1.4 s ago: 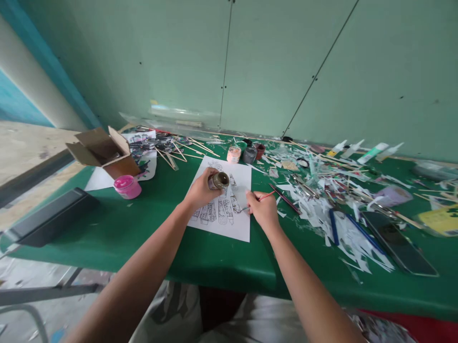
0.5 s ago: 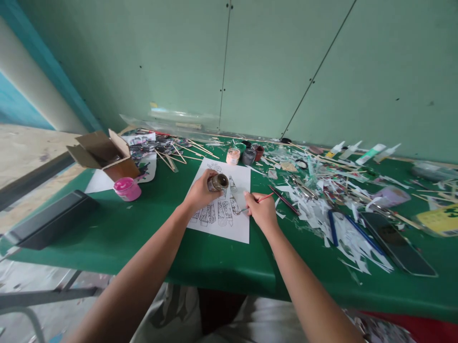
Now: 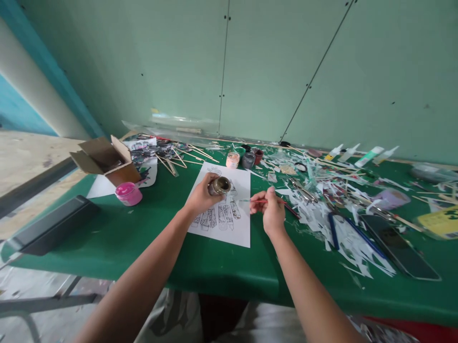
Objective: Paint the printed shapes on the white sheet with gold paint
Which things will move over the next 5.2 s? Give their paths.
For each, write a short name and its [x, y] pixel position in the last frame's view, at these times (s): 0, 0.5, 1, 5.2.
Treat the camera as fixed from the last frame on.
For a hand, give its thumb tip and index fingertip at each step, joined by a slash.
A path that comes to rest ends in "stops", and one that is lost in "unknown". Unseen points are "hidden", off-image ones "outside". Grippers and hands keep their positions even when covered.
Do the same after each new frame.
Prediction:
small jar of gold paint: [220, 186] [225, 194] [211, 181] [208, 181]
thin red paintbrush: [260, 200] [250, 200] [270, 198] [275, 191]
left hand: [224, 197]/[219, 180] [224, 204]/[228, 187] [215, 190]/[209, 177] unknown
right hand: [268, 186]/[254, 201] [251, 189]/[243, 198] [281, 181]/[276, 194] [291, 178]/[280, 194]

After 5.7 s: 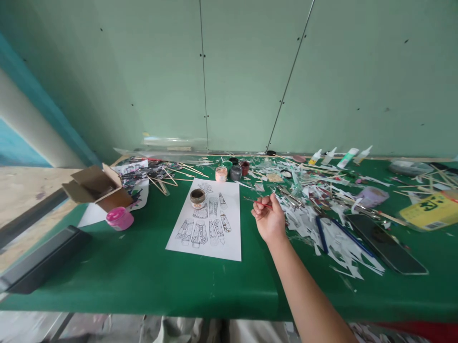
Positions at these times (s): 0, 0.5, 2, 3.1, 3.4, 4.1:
small jar of gold paint: [198, 199] [198, 199] [199, 190] stops
thin red paintbrush: [260, 202] [255, 205] [242, 204] [243, 211] [242, 211] [239, 214]
right hand: [273, 190]/[265, 205] [268, 192]/[261, 206] [241, 187]/[241, 205] [241, 192]/[241, 212] [239, 193]/[240, 211] [234, 197]/[240, 213]

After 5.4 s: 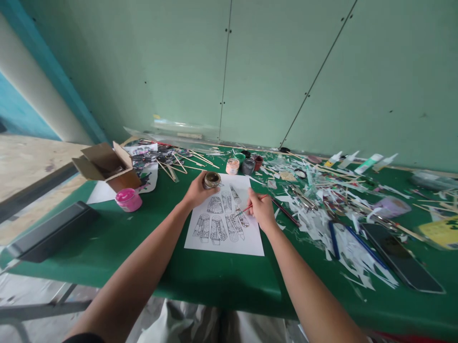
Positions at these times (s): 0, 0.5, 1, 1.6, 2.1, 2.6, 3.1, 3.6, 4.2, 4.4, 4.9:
right hand: [247, 188]/[248, 205] [244, 190]/[248, 207] [241, 194]/[246, 210] stops

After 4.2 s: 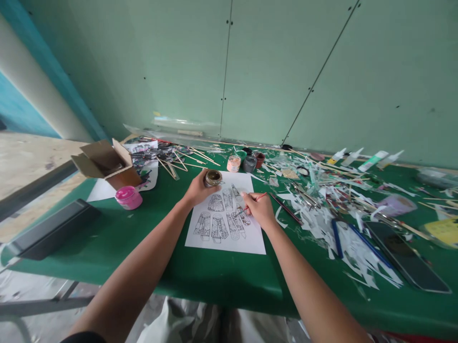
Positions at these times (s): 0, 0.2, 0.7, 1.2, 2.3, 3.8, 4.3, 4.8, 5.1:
thin red paintbrush: [251, 204] [252, 204] [251, 204] [251, 204] [252, 203] [293, 194] stops
right hand: [241, 192]/[247, 208] [242, 192]/[247, 207] [241, 191]/[246, 208] [242, 190]/[247, 207] [241, 192]/[248, 208] [303, 176]/[294, 189] [295, 182]/[290, 189] [294, 182]/[287, 190] [299, 179]/[293, 188]

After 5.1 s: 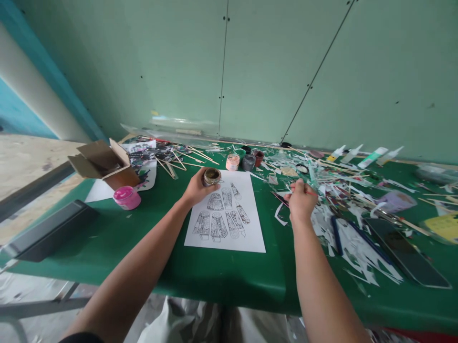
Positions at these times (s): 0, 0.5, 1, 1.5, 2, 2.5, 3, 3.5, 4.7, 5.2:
thin red paintbrush: [293, 193] [281, 187] [283, 189] [267, 182] [266, 181] [268, 179] [257, 193] [255, 200] stops
left hand: [219, 185]/[215, 172] [215, 181]/[209, 169] [216, 186]/[210, 166] [244, 193]/[242, 191] [250, 200]/[250, 201] outside unknown
right hand: [297, 177]/[291, 186] [297, 173]/[292, 185] [296, 175]/[293, 186] [277, 173]/[273, 187] [271, 174]/[266, 187] [285, 172]/[282, 184] [266, 175]/[261, 192] [249, 183]/[249, 202] [242, 189]/[249, 206] [241, 190]/[249, 206]

